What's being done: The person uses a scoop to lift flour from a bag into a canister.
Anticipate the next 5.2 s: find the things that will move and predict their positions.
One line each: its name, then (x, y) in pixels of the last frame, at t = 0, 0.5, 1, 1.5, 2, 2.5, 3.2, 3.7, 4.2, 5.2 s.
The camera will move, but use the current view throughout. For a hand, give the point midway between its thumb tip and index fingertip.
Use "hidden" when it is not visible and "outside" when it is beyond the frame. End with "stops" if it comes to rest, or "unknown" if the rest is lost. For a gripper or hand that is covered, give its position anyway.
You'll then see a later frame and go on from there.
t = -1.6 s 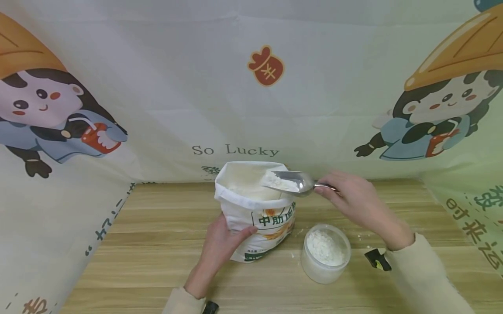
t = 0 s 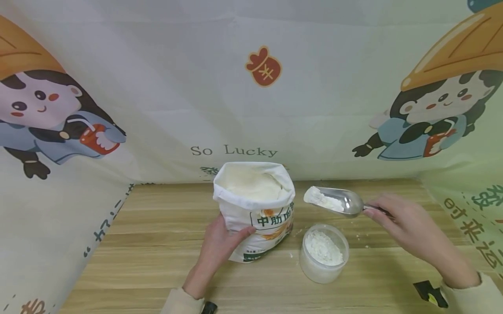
metal flour scoop: (340, 201) (354, 218) (359, 231) (361, 239) (355, 241) (348, 240) (346, 239) (347, 233) (351, 226) (357, 220)
right hand: (350, 207) (361, 221) (367, 233) (366, 239) (361, 239) (356, 236) (350, 234) (356, 222) (353, 217) (361, 225)

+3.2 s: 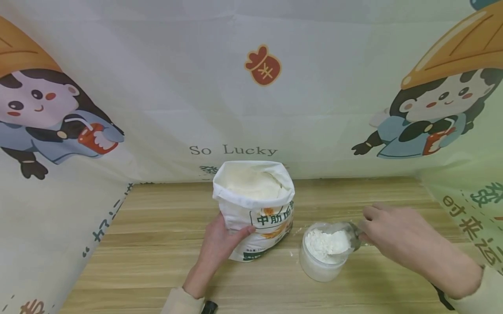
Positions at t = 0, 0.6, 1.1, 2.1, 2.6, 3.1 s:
metal flour scoop: (346, 237) (347, 232) (351, 224) (356, 218) (358, 222) (358, 231)
right hand: (350, 232) (355, 220) (353, 216) (361, 224) (360, 229) (359, 237)

